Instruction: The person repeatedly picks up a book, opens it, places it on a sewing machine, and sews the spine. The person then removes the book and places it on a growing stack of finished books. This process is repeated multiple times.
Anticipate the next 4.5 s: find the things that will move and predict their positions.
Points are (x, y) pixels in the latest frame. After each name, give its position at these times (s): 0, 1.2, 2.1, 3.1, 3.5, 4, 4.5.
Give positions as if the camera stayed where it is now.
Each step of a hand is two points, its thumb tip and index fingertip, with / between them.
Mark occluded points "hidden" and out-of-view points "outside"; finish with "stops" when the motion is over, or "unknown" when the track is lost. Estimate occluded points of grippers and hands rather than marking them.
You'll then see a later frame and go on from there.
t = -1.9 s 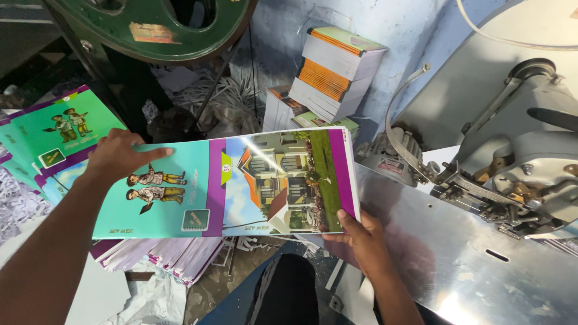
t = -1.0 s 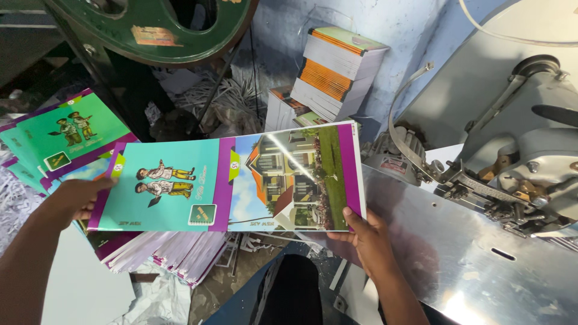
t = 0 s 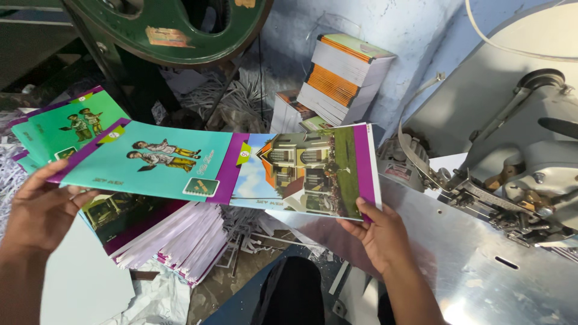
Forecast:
teal and purple book with house picture: (228, 170) (204, 136) (256, 161) (307, 194) (330, 205) (345, 212) (362, 217)
left hand: (70, 185)/(66, 170) (42, 59)/(29, 43) (154, 82)/(151, 73) (227, 117)/(227, 110) (252, 125)/(252, 117) (263, 131)/(262, 122) (277, 133)/(276, 125)
right hand: (362, 200)/(354, 199) (373, 167)/(367, 158) (387, 198)/(381, 190) (440, 227)/(455, 253) (474, 243)/(484, 270) (498, 253)/(526, 270) (519, 262)/(541, 243)

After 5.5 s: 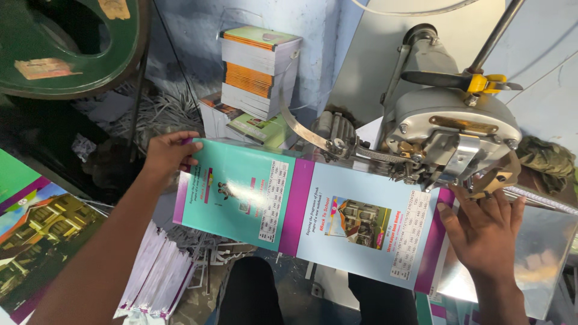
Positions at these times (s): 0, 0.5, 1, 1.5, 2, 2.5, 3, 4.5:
teal and purple book with house picture: (300, 208) (321, 212) (341, 217) (355, 218) (379, 225) (383, 227) (415, 234) (482, 242)
left hand: (200, 147)/(198, 136) (220, 148)/(215, 134) (239, 155)/(231, 139) (250, 158)/(242, 141) (272, 162)/(264, 146) (273, 165)/(259, 147) (298, 188)/(295, 168) (355, 203)/(357, 182)
right hand: (440, 213)/(456, 191) (467, 216)/(483, 201) (495, 221)/(507, 200) (475, 215)/(493, 194) (456, 214)/(466, 184) (461, 215)/(469, 185) (440, 212)/(443, 180) (444, 215)/(447, 183)

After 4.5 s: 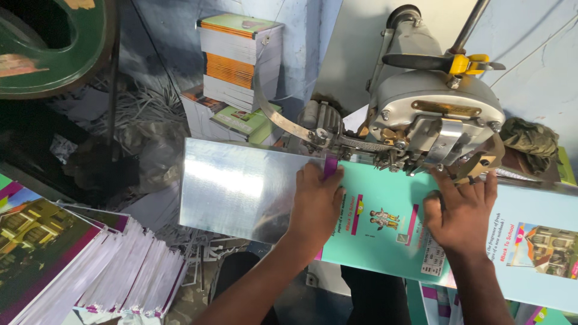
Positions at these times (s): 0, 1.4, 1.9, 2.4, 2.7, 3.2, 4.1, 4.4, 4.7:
teal and purple book with house picture: (470, 226) (532, 233) (539, 234) (556, 248) outside outside outside outside outside
left hand: (341, 192)/(343, 170) (379, 209)/(379, 181) (384, 212)/(386, 184) (384, 214)/(386, 185) (395, 210)/(401, 184) (442, 239)/(451, 197) (493, 279)/(510, 255) (493, 278)/(506, 255) (498, 280)/(511, 257)
right hand: (431, 199)/(434, 167) (426, 190)/(435, 169) (435, 192)/(445, 171) (468, 216)/(482, 178) (538, 236)/(532, 186) outside outside outside outside

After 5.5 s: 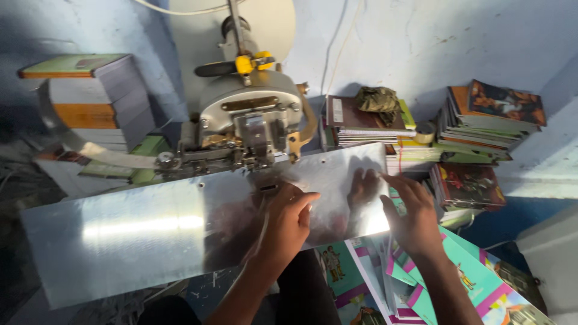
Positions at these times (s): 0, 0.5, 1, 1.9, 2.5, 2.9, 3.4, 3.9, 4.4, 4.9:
left hand: (310, 206)/(317, 194) (222, 208)/(227, 196) (128, 228)/(129, 213) outside outside outside outside (3, 302)/outside (18, 280)/(12, 258) (19, 273)/(5, 258)
right hand: (383, 201)/(386, 177) (251, 202)/(243, 178) (166, 217)/(152, 200) (109, 226)/(94, 198) (108, 235)/(98, 208) outside outside (67, 303)/(66, 294) (80, 285)/(78, 274) (80, 280)/(80, 268)

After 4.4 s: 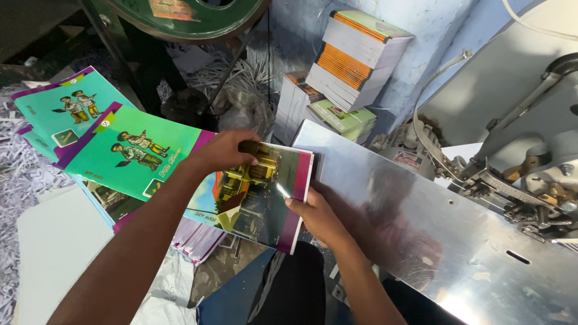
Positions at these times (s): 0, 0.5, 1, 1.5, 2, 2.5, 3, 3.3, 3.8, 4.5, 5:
green and purple book with house picture: (191, 173) (197, 173) (201, 169) (208, 167) (224, 172) (250, 181) (262, 181) (265, 178) (265, 173) (252, 155) (242, 140)
left hand: (255, 164)/(258, 146) (258, 160)/(256, 143) (262, 153)/(259, 140) (268, 151)/(265, 139) (284, 160)/(281, 143) (259, 134)/(241, 132) (194, 113)/(173, 124) (175, 110)/(159, 115) (139, 148)/(128, 161) (98, 133)/(96, 124) (106, 86)/(104, 79)
right hand: (286, 200)/(284, 188) (291, 197)/(290, 186) (298, 202)/(321, 165) (308, 197)/(309, 187) (319, 214)/(314, 216) (357, 230)/(350, 230) (370, 232)/(362, 233) (371, 231)/(364, 231) (371, 224)/(364, 222) (396, 214)/(380, 206) (397, 227)/(401, 224)

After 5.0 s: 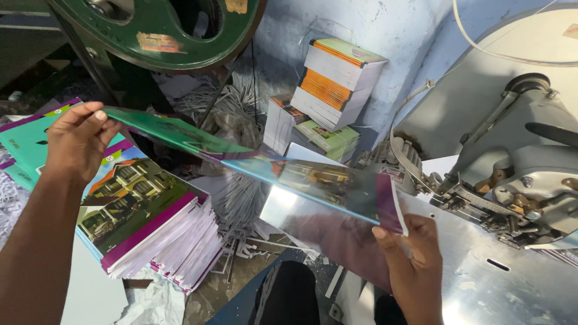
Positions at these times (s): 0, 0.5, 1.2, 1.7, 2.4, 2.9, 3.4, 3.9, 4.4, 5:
green and purple book with house picture: (226, 162) (222, 166) (222, 146) (250, 153) (244, 144) (249, 152) (234, 127) (249, 159) (286, 192) (332, 219)
left hand: (100, 114)/(98, 108) (105, 106)/(103, 99) (102, 59)/(99, 52) (153, 68)/(152, 63) (146, 65)/(148, 60) (152, 72)/(153, 68) (126, 51)/(127, 45) (161, 81)/(162, 78) (220, 115)/(220, 112) (259, 138)/(257, 135)
right hand: (378, 234)/(382, 232) (380, 238)/(374, 231) (362, 224)/(355, 214) (386, 207)/(379, 196) (371, 206)/(366, 192) (377, 201)/(366, 184) (359, 190)/(349, 172) (371, 194)/(365, 187) (414, 218)/(425, 234) (470, 249)/(483, 275)

